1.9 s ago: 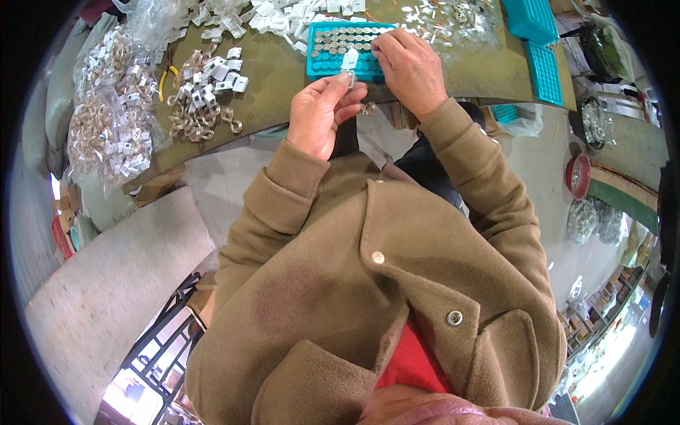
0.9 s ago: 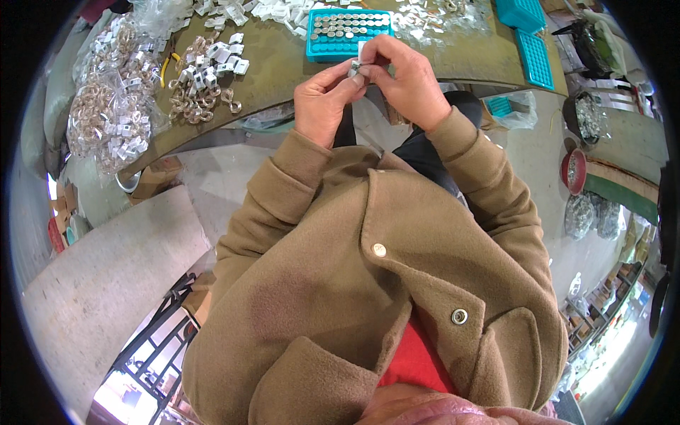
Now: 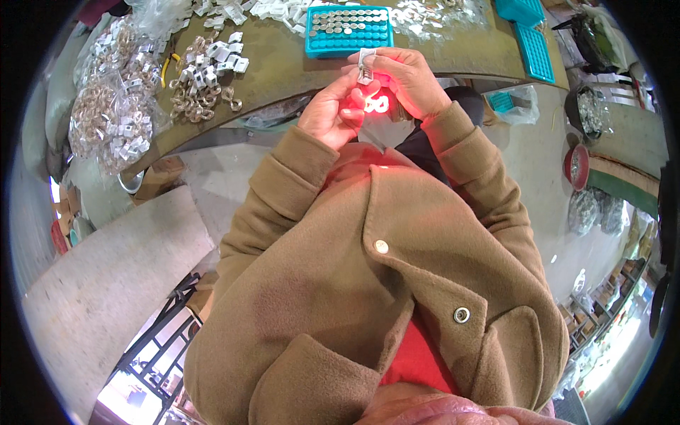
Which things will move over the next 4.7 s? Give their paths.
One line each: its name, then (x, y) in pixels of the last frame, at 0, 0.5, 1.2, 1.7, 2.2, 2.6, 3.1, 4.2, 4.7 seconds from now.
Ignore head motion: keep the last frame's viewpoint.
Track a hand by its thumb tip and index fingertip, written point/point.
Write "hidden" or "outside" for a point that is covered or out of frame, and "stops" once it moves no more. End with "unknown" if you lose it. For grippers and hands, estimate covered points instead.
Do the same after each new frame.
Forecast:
LED charm light with white battery case: (367, 68) (372, 79) (386, 86) (382, 79) (382, 75) (377, 75) (372, 76) (370, 103) (341, 55)
small clear plastic tab: hidden hidden hidden (415, 64) (393, 69) hidden hidden hidden hidden
left hand: (348, 71)/(360, 69) (354, 72)/(369, 82) (383, 83)/(394, 86) (367, 74)/(386, 80) (368, 69)/(387, 72) (367, 69)/(381, 77) (364, 72)/(375, 79) (363, 56)/(365, 64) (327, 13)/outside
right hand: (369, 59)/(351, 59) (376, 85)/(370, 67) (410, 77)/(412, 53) (421, 65)/(420, 63) (395, 69)/(389, 66) (393, 73)/(393, 69) (390, 75)/(388, 71) outside outside

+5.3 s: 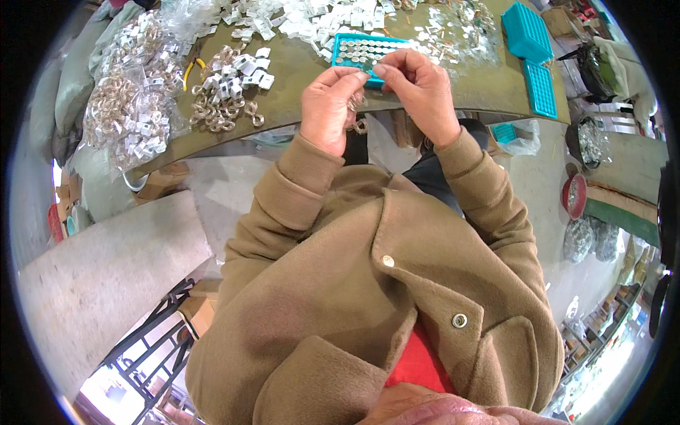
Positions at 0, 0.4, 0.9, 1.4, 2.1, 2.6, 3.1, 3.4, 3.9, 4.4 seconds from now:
LED charm light with white battery case: (359, 125) (326, 111) (295, 99) (301, 105) (352, 140) (355, 127) (345, 135) (339, 139) (342, 137) (354, 145)
green circuit board with wired clear charm: (368, 67) (372, 85) (374, 92) (367, 92) (377, 86) (375, 92) (371, 95) (380, 127) (364, 97) (365, 116)
white hinged plastic battery case: hidden hidden (303, 50) (311, 58) (368, 87) (365, 77) (371, 78) (361, 80) (347, 84) (347, 88)
left hand: (360, 75)/(362, 76) (366, 97)/(365, 93) (308, 52)/(308, 61) (307, 58)/(308, 61) (361, 93)/(367, 88) (360, 94)/(363, 79) (367, 97)/(366, 83) (364, 92)/(362, 87) (340, 88)/(348, 83) (332, 88)/(346, 87)
right hand: (382, 69)/(382, 62) (378, 88)/(377, 85) (379, 93)/(381, 91) (369, 94)/(372, 97) (381, 91)/(379, 90) (382, 97)/(381, 99) (375, 97)/(375, 98) (370, 101)/(372, 100) (374, 102)/(377, 94) (370, 104)/(377, 98)

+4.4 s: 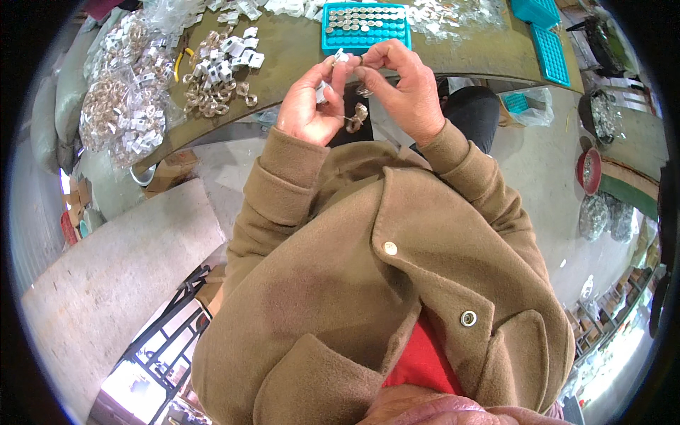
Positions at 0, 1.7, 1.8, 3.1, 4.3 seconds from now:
LED charm light with white battery case: (353, 117) (353, 97) (352, 97) (353, 106) (360, 96)
green circuit board with wired clear charm: (361, 85) (375, 73) (375, 73) (362, 57) (379, 72)
white hinged plastic battery case: (340, 57) (361, 36) (361, 36) (360, 45) (378, 54)
silver button cell batteries: hidden (362, 43) (361, 43) (360, 53) (378, 68)
left hand: (324, 59)/(339, 57) (359, 53)/(365, 48) (359, 54)/(365, 48) (357, 57)/(364, 54) (362, 62)/(374, 61)
right hand: (364, 72)/(372, 64) (371, 46)/(377, 37) (369, 46)/(375, 37) (373, 48)/(372, 38) (378, 53)/(372, 60)

